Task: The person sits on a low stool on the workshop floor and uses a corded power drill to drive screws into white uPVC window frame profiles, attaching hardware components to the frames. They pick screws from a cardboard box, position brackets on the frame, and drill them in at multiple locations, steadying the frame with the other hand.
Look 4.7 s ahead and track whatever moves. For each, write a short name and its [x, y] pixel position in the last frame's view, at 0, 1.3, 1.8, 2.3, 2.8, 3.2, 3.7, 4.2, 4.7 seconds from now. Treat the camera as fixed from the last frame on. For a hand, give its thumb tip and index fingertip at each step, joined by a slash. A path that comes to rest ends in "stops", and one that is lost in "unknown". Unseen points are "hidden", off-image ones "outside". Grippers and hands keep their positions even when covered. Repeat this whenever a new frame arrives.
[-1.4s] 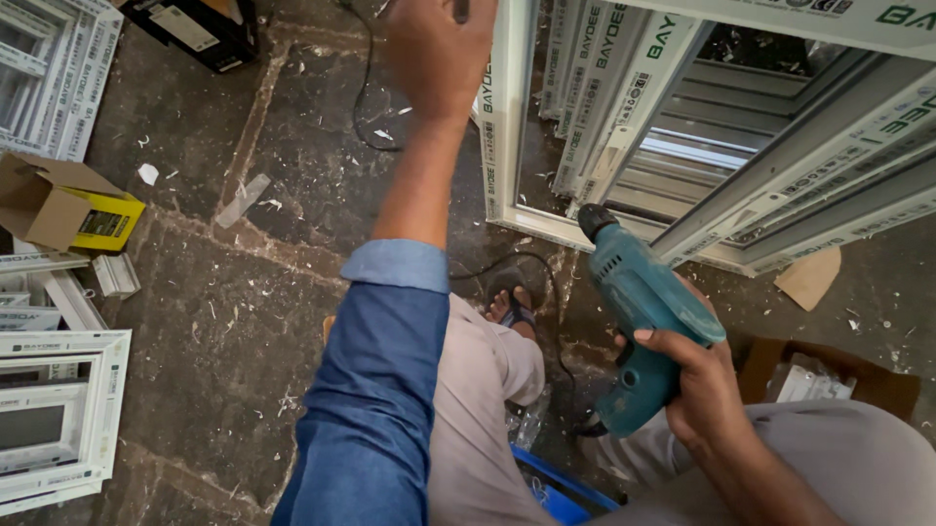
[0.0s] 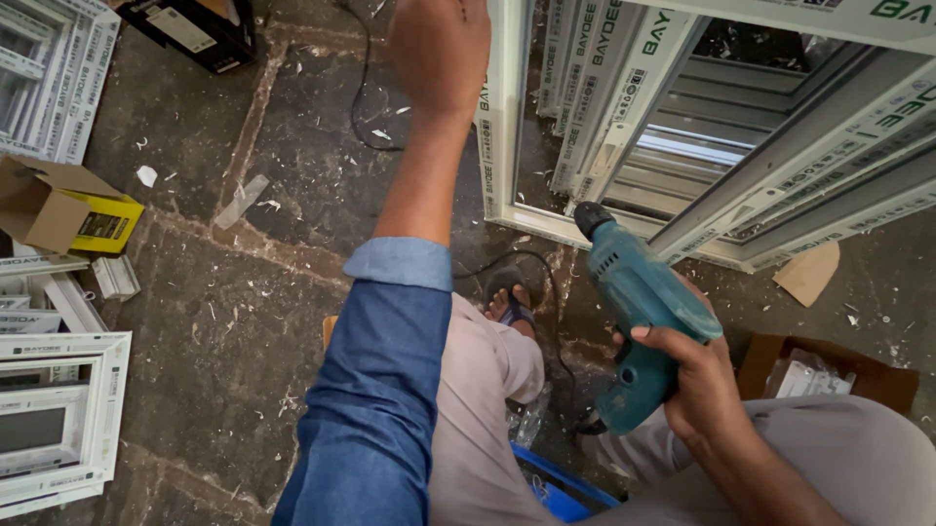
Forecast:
left hand: outside outside/[471, 8] [500, 8]/[474, 6] [488, 16]/[456, 29] outside/[459, 21] outside/[476, 16] outside/[494, 15] outside/[460, 7] outside/[462, 9]

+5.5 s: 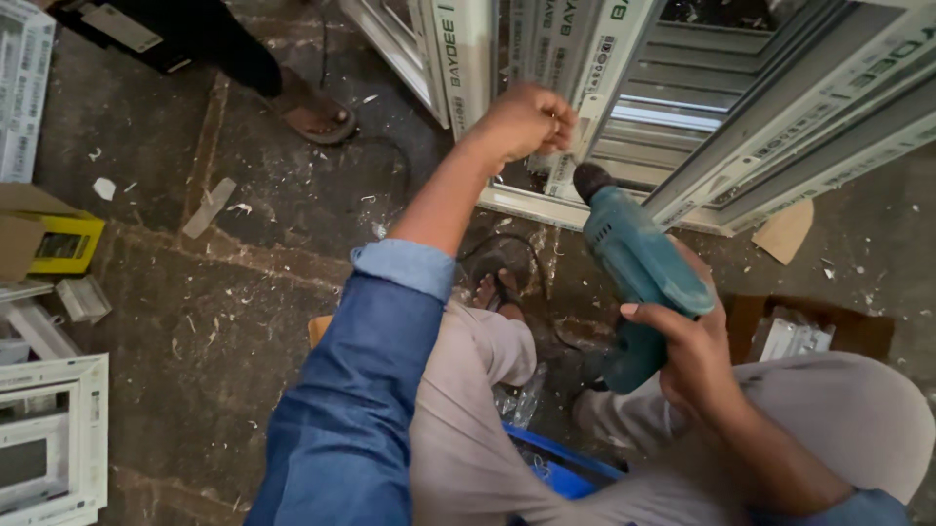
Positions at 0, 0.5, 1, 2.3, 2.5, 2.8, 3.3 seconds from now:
teal corded power drill: [639, 263] [616, 282] [572, 263] [558, 257] stops
left hand: [560, 123]/[576, 117] [578, 121]/[578, 129] [574, 127]/[570, 129] [570, 162]/[576, 166] [571, 161]/[577, 167] [558, 154]/[560, 161] [592, 96]/[583, 97]
right hand: [633, 316]/[662, 241] [592, 355]/[650, 272] [539, 319]/[601, 266] [524, 301]/[580, 264] stops

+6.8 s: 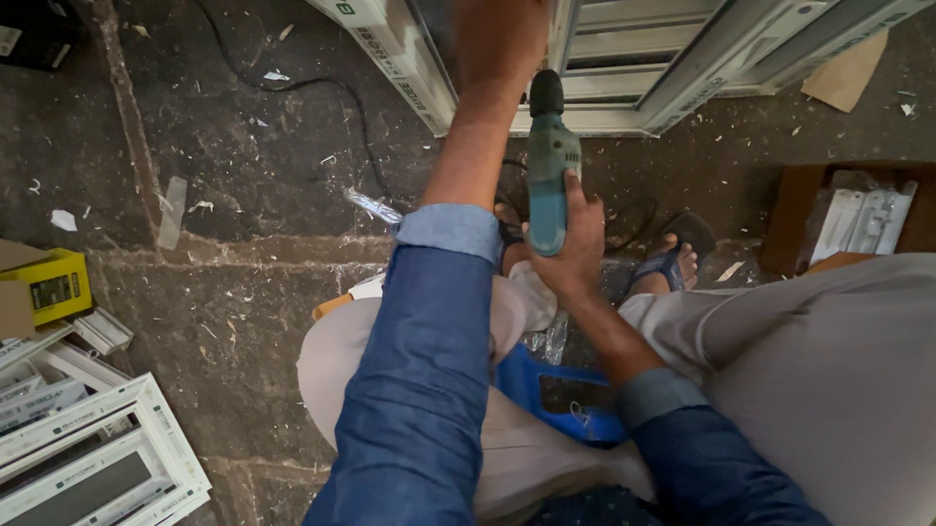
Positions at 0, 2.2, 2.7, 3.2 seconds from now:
teal corded power drill: [551, 167] [552, 162] [560, 158] [735, 189]
right hand: [528, 229]/[578, 169] [520, 226]/[576, 163] [535, 224]/[584, 162] [665, 221]/[641, 167]

